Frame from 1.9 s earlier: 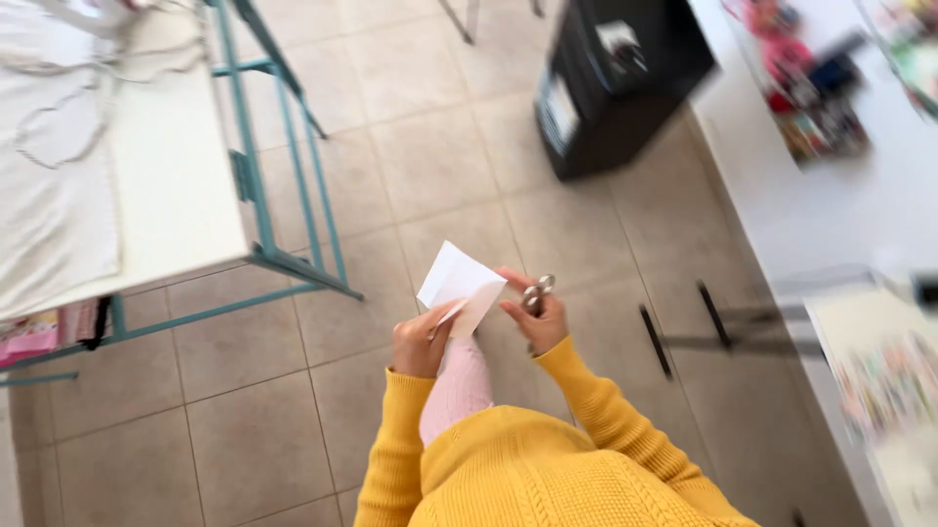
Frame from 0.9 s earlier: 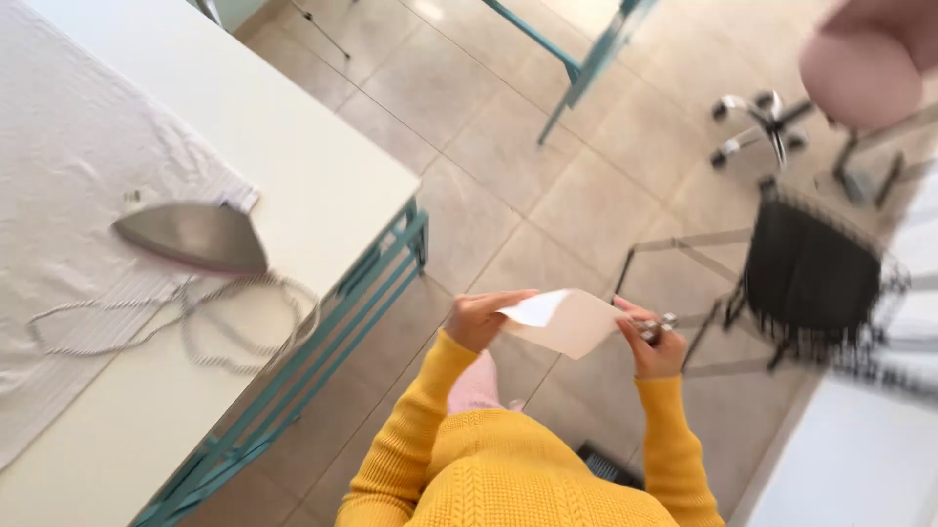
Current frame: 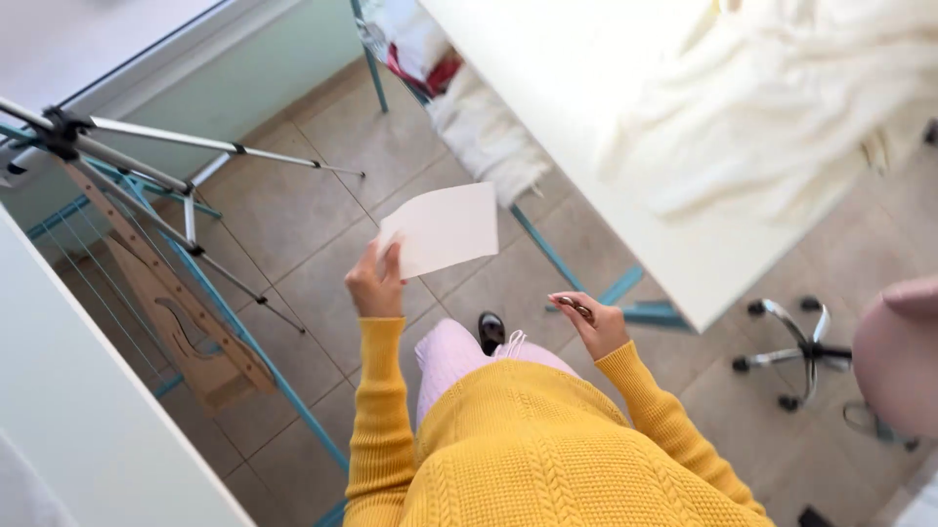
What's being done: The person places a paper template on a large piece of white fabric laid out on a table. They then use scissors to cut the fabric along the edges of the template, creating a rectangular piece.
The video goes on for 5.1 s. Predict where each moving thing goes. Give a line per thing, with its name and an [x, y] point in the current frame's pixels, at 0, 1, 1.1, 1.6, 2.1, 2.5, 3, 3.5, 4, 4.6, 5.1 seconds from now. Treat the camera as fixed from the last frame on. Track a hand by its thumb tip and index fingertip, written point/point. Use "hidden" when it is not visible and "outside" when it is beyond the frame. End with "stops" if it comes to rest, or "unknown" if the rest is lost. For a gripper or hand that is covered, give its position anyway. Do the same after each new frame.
white rectangular paper template: [440, 230] outside outside outside outside outside outside outside outside outside [606, 55]
metal scissors: [575, 307] outside outside outside outside outside outside outside outside outside [627, 96]
left hand: [394, 241]/[390, 234] outside outside outside outside outside outside outside outside outside outside
right hand: [565, 303]/[558, 290] outside outside outside outside outside outside outside outside outside [598, 65]/[607, 86]

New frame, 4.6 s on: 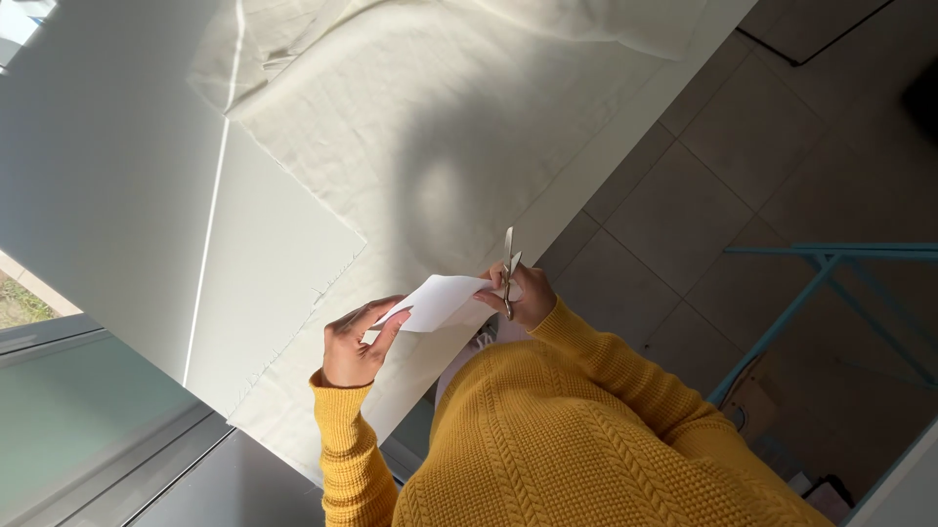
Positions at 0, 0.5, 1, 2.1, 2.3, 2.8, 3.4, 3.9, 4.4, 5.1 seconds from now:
white rectangular paper template: [434, 303] [637, 77] [590, 85] outside outside outside outside outside outside outside
metal scissors: [509, 274] [721, 44] [668, 33] outside outside outside outside outside outside outside
large cream-white fabric: [432, 124] [432, 124] [432, 124] [432, 124] outside outside outside outside outside outside
left hand: [405, 313]/[403, 297] [490, 203]/[471, 172] [506, 164]/[491, 134] outside outside outside outside outside outside outside
right hand: [477, 297]/[499, 283] [666, 85]/[690, 71] [623, 87]/[642, 66] outside outside outside outside outside outside outside

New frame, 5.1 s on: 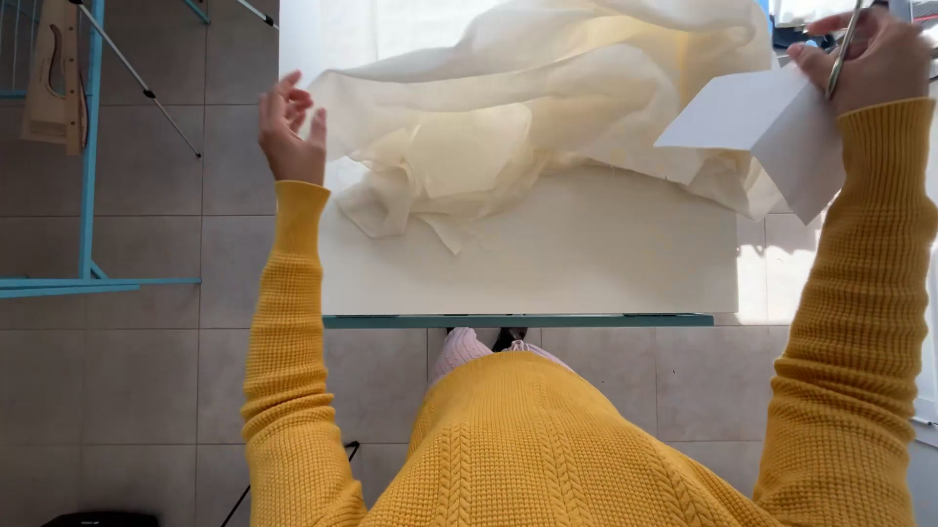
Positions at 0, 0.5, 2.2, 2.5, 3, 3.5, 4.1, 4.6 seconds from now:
white rectangular paper template: [762, 132] [638, 216] [870, 334] [646, 217] outside [818, 96] [740, 315] [847, 315]
metal scissors: [844, 44] [700, 166] [934, 249] [685, 138] outside [733, 41] [796, 255] [882, 267]
large cream-white fabric: [528, 95] [522, 119] [549, 206] [519, 161] outside outside [536, 141] [536, 184]
left hand: [324, 112]/[302, 75] [353, 176]/[320, 148] [352, 250]/[359, 231] [410, 178]/[425, 151] outside outside [343, 258]/[356, 245] [333, 226]/[354, 205]
right hand: [806, 55]/[831, 41] [669, 196]/[691, 169] [846, 254]/[849, 215] [670, 183]/[665, 164] outside [807, 108]/[825, 72] [761, 295]/[769, 267] [839, 268]/[823, 245]

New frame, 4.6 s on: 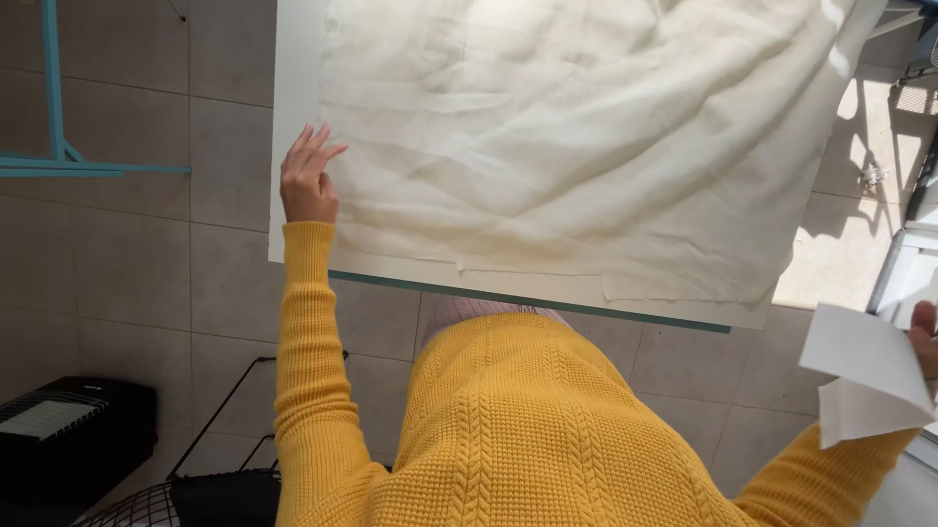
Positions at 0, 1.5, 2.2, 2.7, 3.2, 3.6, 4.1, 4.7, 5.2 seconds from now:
white rectangular paper template: [862, 373] [608, 235] [377, 232] [373, 228] [355, 203] stops
metal scissors: [926, 344] [703, 147] [419, 181] [507, 159] [493, 170] [484, 172] stops
large cream-white fabric: [564, 146] [584, 127] [584, 127] [584, 127] [584, 127] [584, 127] [584, 127] outside outside
left hand: [320, 173]/[347, 151] [387, 212]/[394, 176] [321, 230]/[309, 241] [321, 224]/[298, 233] [274, 200]/[252, 196] [7, 96]/[33, 79] outside outside outside
right hand: [874, 324]/[865, 292] [627, 212]/[632, 173] [413, 220]/[409, 181] [473, 203]/[492, 170] [483, 203]/[492, 172] [249, 94]/[252, 58] [266, 19]/[274, 1] outside outside

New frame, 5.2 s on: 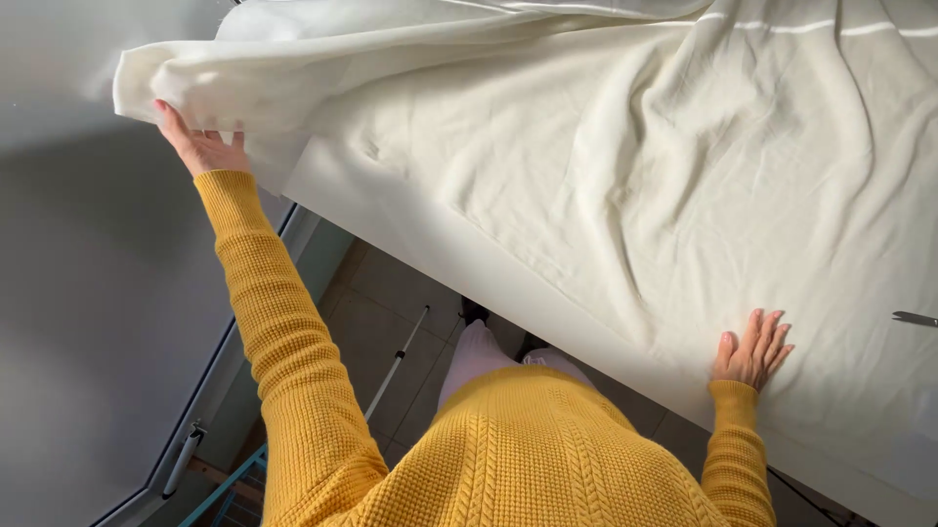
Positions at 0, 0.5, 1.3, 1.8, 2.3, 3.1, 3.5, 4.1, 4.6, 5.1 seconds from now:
large cream-white fabric: [616, 176] [655, 195] [688, 216] [715, 221] [696, 253] [677, 255] stops
left hand: [191, 106]/[187, 103] [417, 167]/[408, 123] [451, 176]/[435, 135] [455, 174]/[426, 136] [455, 180]/[439, 142] [679, 366]/[718, 352] [680, 373]/[711, 363] [637, 299]/[635, 296] [628, 300]/[630, 295] [588, 363]/[575, 356]
right hand: [728, 331]/[763, 307] [760, 352]/[794, 339] [895, 420]/outside [878, 427]/[926, 434] [883, 435]/[921, 438] [711, 327]/[741, 296] [729, 338]/[760, 312] [697, 333]/[708, 335] [700, 342]/[710, 344] [695, 331]/[706, 335]

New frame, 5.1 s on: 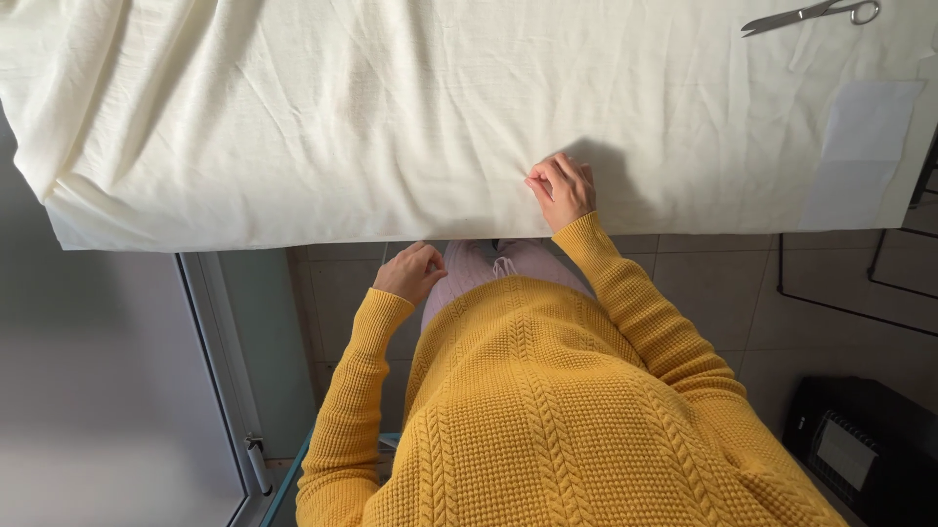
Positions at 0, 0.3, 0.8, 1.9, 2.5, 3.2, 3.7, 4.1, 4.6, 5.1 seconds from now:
large cream-white fabric: [447, 117] [447, 117] [447, 117] [350, 80] [436, 48] [427, 71] [413, 76] [375, 65] [373, 64] [381, 78]
left hand: [444, 271]/[432, 270] [402, 303]/[382, 292] [267, 249]/[235, 235] [74, 60]/[28, 33] outside outside outside [150, 10]/[160, 2] [136, 18]/[142, 9] [148, 20]/[151, 13]
right hand: [528, 180]/[538, 179] [536, 193]/[544, 193] [570, 262]/[570, 272] [364, 198]/[350, 156] [349, 215]/[335, 178] [321, 226]/[302, 187] [317, 229]/[301, 189] [315, 224]/[299, 181] [313, 220]/[295, 180] [302, 217]/[285, 179]

